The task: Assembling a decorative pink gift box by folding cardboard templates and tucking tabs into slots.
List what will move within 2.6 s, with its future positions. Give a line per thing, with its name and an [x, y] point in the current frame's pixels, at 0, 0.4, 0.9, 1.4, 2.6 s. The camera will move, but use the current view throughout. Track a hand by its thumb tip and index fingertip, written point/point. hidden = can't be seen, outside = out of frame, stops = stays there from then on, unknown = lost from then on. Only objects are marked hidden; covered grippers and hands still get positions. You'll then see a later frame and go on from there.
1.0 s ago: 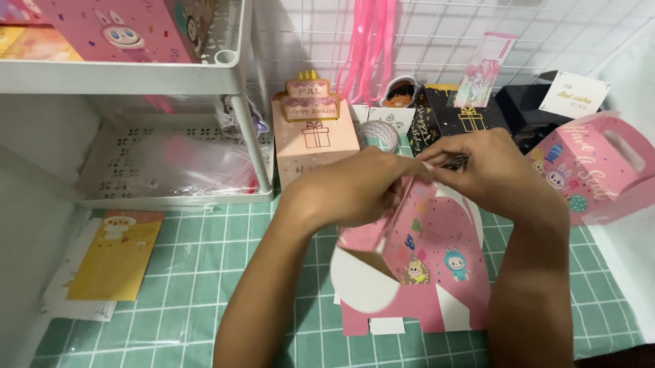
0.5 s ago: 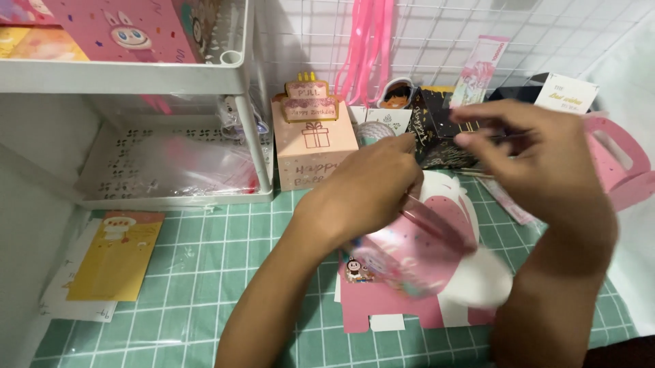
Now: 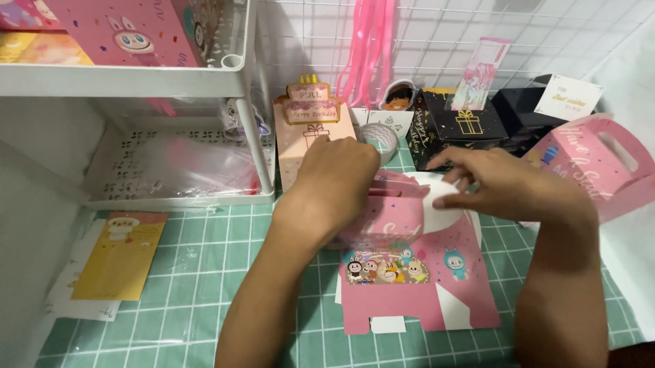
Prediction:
left hand: [345, 187]/[358, 188] [378, 188]/[377, 193] [396, 177]/[381, 182] [388, 175]/[387, 182] [392, 173]/[385, 180]
right hand: [438, 201]/[433, 174] [440, 167]/[422, 163] [433, 164]/[422, 156] [428, 165]/[417, 156] [414, 183]/[409, 180]

